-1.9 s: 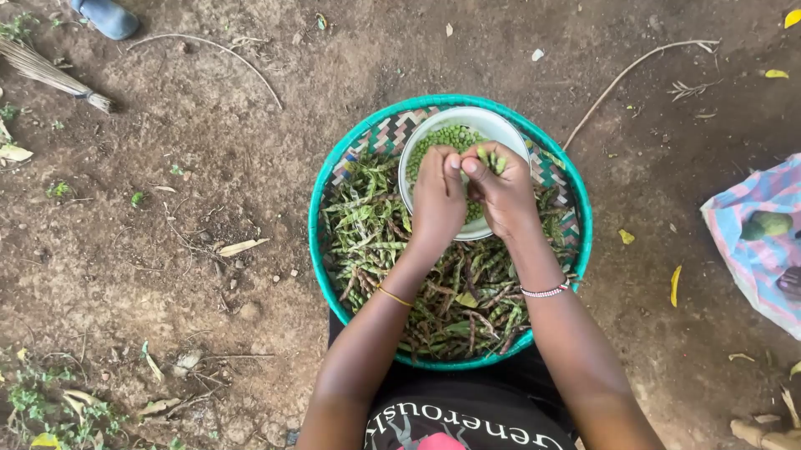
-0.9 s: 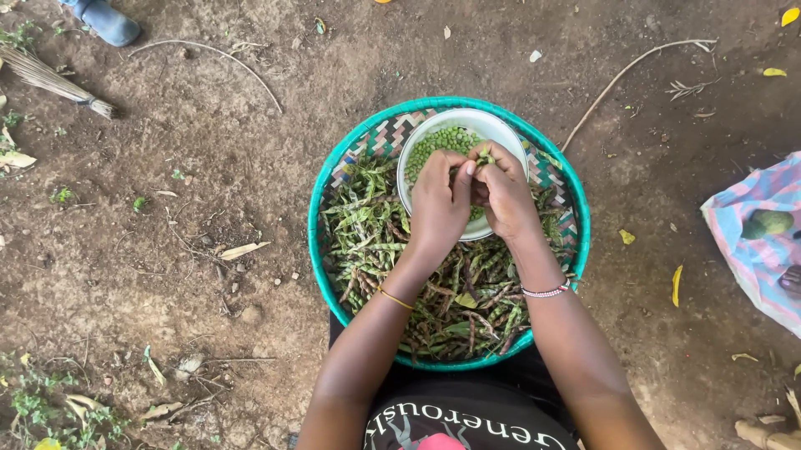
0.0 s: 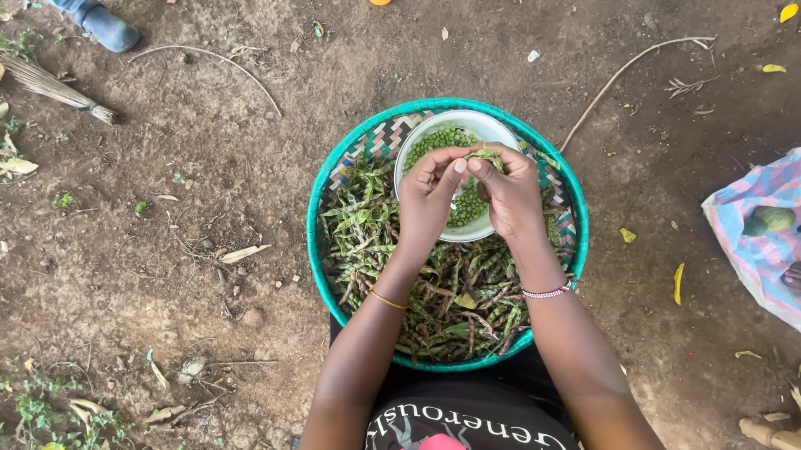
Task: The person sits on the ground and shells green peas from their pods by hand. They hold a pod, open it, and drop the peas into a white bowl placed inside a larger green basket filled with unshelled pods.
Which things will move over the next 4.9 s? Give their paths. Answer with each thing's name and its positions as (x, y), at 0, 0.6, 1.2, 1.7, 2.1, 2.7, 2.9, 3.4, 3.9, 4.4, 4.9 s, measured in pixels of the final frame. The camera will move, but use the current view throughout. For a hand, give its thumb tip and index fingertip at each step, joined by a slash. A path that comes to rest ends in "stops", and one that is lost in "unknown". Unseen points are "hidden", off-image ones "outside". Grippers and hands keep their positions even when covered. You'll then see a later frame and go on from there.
handful of green pea pods: (483, 156) (484, 158) (492, 159) (496, 163) (488, 158) (481, 165) (475, 177) (484, 166) (488, 163) (485, 169) (482, 159)
left hand: (464, 160)/(468, 147) (464, 161)/(472, 190) (470, 164)/(470, 164) (439, 152)/(457, 162) (445, 157)/(452, 153) (446, 157)/(445, 152) (445, 157)/(443, 152) (460, 164)/(460, 153) (427, 158)/(423, 160) (478, 174)/(467, 158) (420, 154)/(426, 152)
right hand: (469, 161)/(470, 151) (473, 162)/(472, 157) (479, 163)/(482, 161) (490, 162)/(489, 166) (466, 165)/(479, 165) (460, 166)/(468, 162) (465, 166)/(460, 166) (467, 160)/(469, 161) (482, 163)/(464, 147) (461, 172)/(471, 169) (480, 158)/(469, 157)

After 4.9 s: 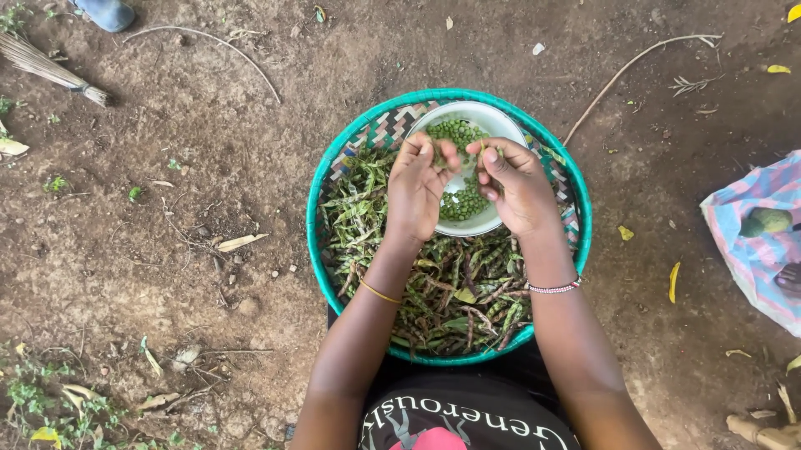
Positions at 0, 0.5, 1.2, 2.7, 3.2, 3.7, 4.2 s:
left hand: (425, 146)/(432, 144) (461, 154)/(463, 144) (469, 150)/(466, 148) (470, 161)/(466, 147) (465, 168)/(475, 157) (464, 157)/(471, 137) (474, 160)/(475, 158)
right hand: (486, 151)/(474, 150) (468, 168)/(468, 162) (474, 155)/(473, 157) (487, 152)/(480, 159) (483, 153)/(477, 161) (491, 150)/(486, 158) (471, 164)/(486, 173)

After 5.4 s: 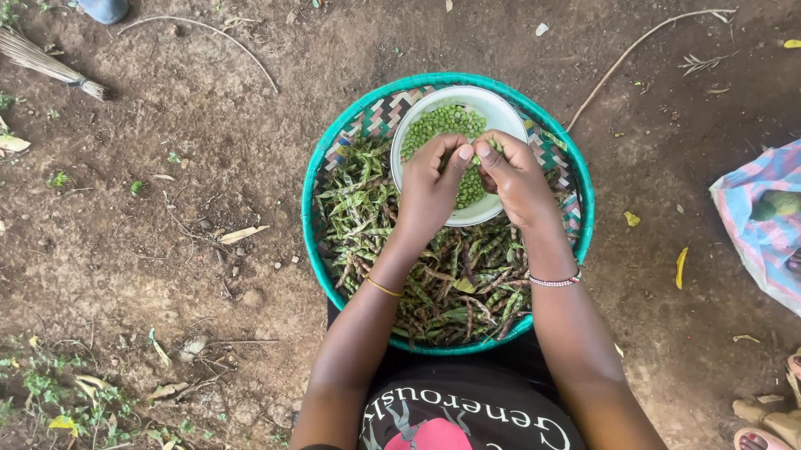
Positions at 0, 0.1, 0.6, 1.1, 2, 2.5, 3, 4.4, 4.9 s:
left hand: (467, 145)/(472, 149) (459, 144)/(471, 150) (449, 138)/(458, 158) (453, 139)/(464, 155) (443, 138)/(456, 153) (468, 144)/(474, 148) (482, 165)/(468, 141) (459, 146)/(466, 154) (455, 154)/(467, 166)
right hand: (481, 144)/(471, 158) (480, 145)/(469, 158) (466, 147)/(467, 149) (470, 142)/(470, 143) (471, 151)/(469, 146) (482, 145)/(477, 144) (478, 143)/(479, 140) (481, 146)/(476, 146) (482, 153)/(475, 152)

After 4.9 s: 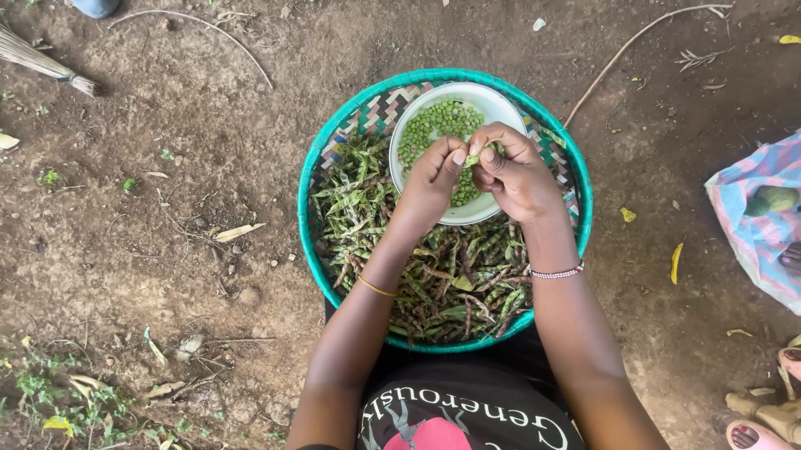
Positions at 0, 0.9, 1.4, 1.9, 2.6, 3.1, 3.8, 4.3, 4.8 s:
handful of green pea pods: (481, 154) (478, 140) (474, 150) (470, 150) (481, 145) (471, 141) (466, 141) (480, 137) (469, 136)
left hand: (455, 150)/(468, 162) (465, 147)/(468, 142) (463, 147)/(470, 151) (462, 148)/(467, 152) (461, 142)/(466, 141) (459, 139)/(459, 124) (448, 136)/(458, 139) (467, 145)/(473, 140) (454, 139)/(457, 148)
right hand: (483, 148)/(476, 147) (480, 140)/(474, 135) (473, 143)/(471, 160) (480, 133)/(478, 162) (469, 144)/(469, 144) (470, 139)/(466, 153) (473, 138)/(461, 155) (477, 136)/(475, 147) (462, 151)/(467, 147)

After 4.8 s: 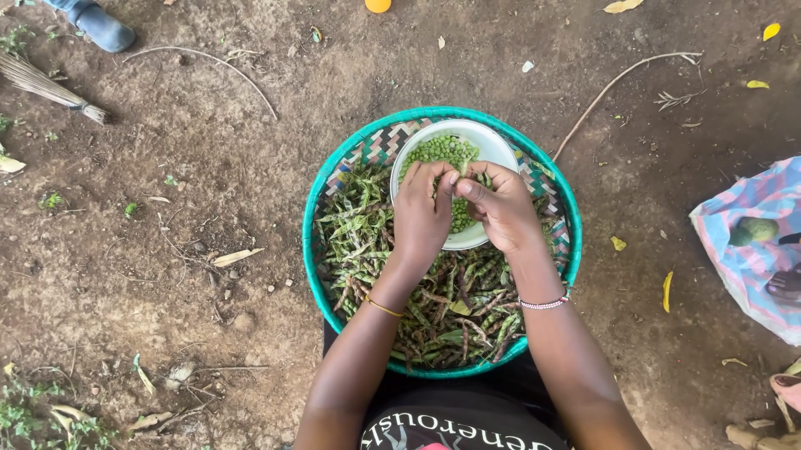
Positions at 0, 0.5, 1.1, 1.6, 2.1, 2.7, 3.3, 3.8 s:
handful of green pea pods: (464, 169) (468, 181) (467, 175) (482, 177) hidden hidden hidden hidden
left hand: (450, 171)/(454, 180) (472, 183)/(470, 179) (454, 176)/(458, 178) (379, 174)/(382, 177) (388, 226)/(382, 212) (427, 189)/(434, 198) (433, 187)/(438, 191) (354, 209)/(356, 188)
right hand: (458, 182)/(462, 179) (477, 168)/(475, 182) (465, 177)/(461, 184) (487, 164)/(477, 161) (513, 152)/(501, 152) stops

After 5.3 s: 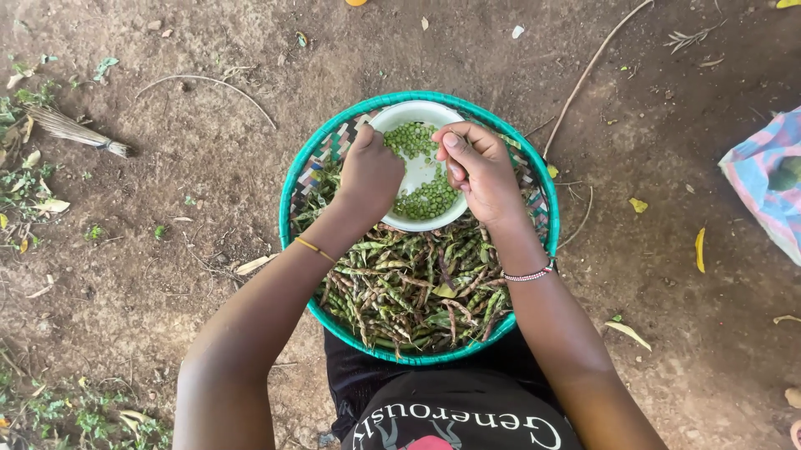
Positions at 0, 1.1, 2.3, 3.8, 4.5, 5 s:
handful of green pea pods: hidden hidden (440, 137) (422, 155) (433, 166) (437, 170)
left hand: (374, 175)/(380, 183) (317, 181)/(314, 184) (426, 151)/(412, 114) (412, 172)/(407, 161) (423, 165)/(431, 167) (435, 173)/(442, 181)
right hand: (447, 137)/(436, 137) (461, 124)/(443, 131) (438, 151)/(424, 124) (431, 149)/(424, 150) (443, 155)/(440, 156) (445, 151)/(442, 157)

